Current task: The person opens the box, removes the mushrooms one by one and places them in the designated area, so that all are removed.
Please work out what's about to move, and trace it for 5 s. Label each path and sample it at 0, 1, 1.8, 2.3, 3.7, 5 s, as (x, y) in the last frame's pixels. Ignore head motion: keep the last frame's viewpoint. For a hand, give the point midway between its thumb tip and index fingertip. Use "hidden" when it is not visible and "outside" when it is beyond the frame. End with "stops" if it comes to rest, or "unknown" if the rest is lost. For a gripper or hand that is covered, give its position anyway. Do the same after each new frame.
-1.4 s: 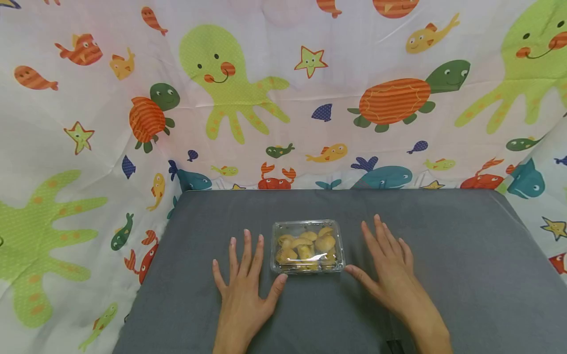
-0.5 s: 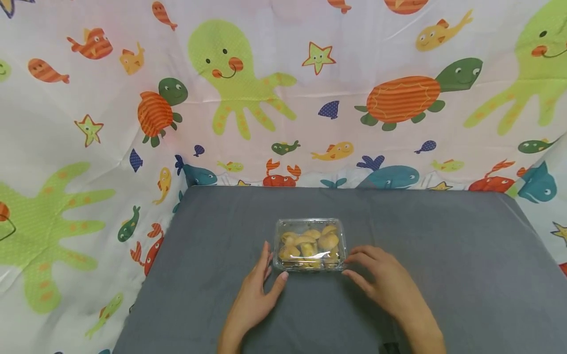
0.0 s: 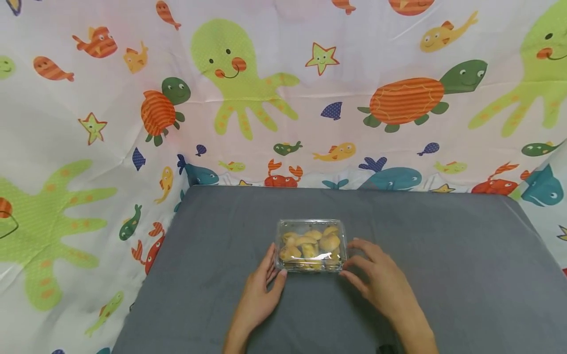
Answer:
clear plastic box with hinged lid: (310, 246) (310, 246) (312, 245) (312, 243) (314, 235) (313, 230)
right hand: (345, 272) (341, 267) (351, 251) (350, 237) (349, 206) (346, 206)

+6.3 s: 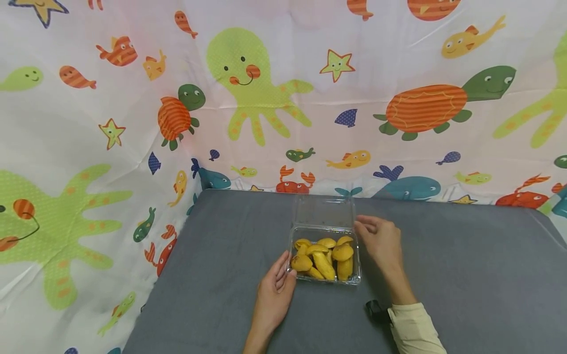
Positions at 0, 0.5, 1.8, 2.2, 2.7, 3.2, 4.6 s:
yellow mushroom: (344, 261) (344, 261) (344, 261) (344, 261) (344, 262) (345, 261) (377, 246)
right hand: (357, 219) (360, 221) (340, 251) (341, 255) (344, 255) (349, 252) (386, 233)

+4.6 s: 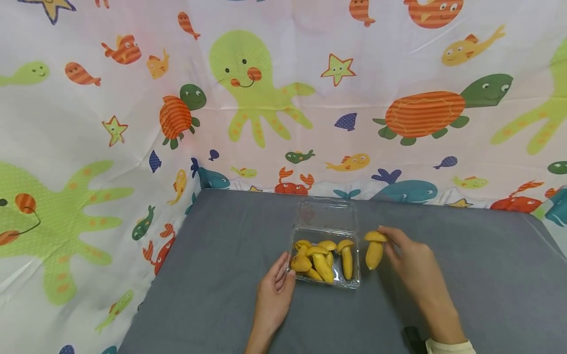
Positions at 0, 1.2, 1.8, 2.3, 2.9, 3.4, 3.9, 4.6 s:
right hand: (383, 235) (381, 227) (379, 229) (380, 231) (385, 228) (368, 229) (354, 236) (330, 247)

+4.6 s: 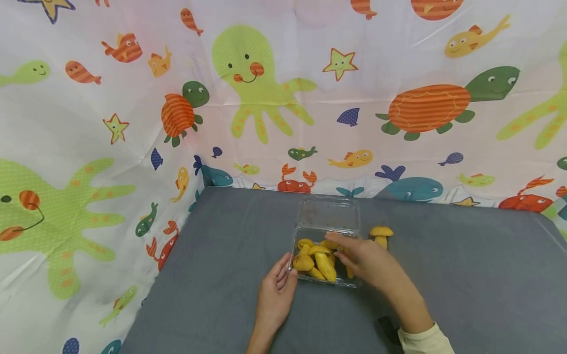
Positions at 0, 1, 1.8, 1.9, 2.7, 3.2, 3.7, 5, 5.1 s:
yellow mushroom: (323, 262) (325, 260) (338, 244) (344, 241) (384, 232) (407, 233) (413, 240) (411, 247) (412, 248)
right hand: (332, 245) (322, 247) (341, 232) (347, 229) (391, 220) (416, 221) (418, 227) (417, 235) (417, 235)

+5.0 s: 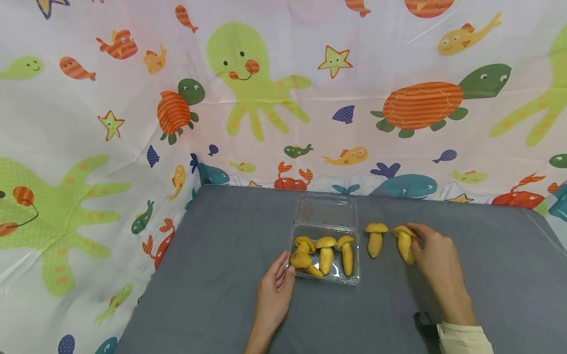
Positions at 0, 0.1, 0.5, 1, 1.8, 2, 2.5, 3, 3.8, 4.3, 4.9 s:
yellow mushroom: (306, 264) (306, 264) (306, 264) (306, 264) (306, 264) (306, 264) (300, 264) (314, 262) (319, 263) (333, 258) (391, 238)
right hand: (411, 231) (412, 232) (416, 230) (384, 223) (313, 259) (307, 263) (303, 265) (315, 255) (320, 254) (336, 243) (396, 225)

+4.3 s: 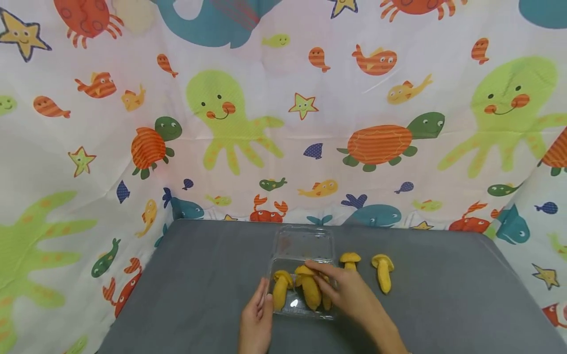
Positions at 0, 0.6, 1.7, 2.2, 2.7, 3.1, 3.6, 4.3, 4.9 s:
yellow mushroom: (309, 286) (363, 263) (404, 264) (410, 271) stops
right hand: (311, 271) (366, 250) (408, 250) (414, 258) (415, 260) (412, 261) (416, 260) (405, 250) (339, 253)

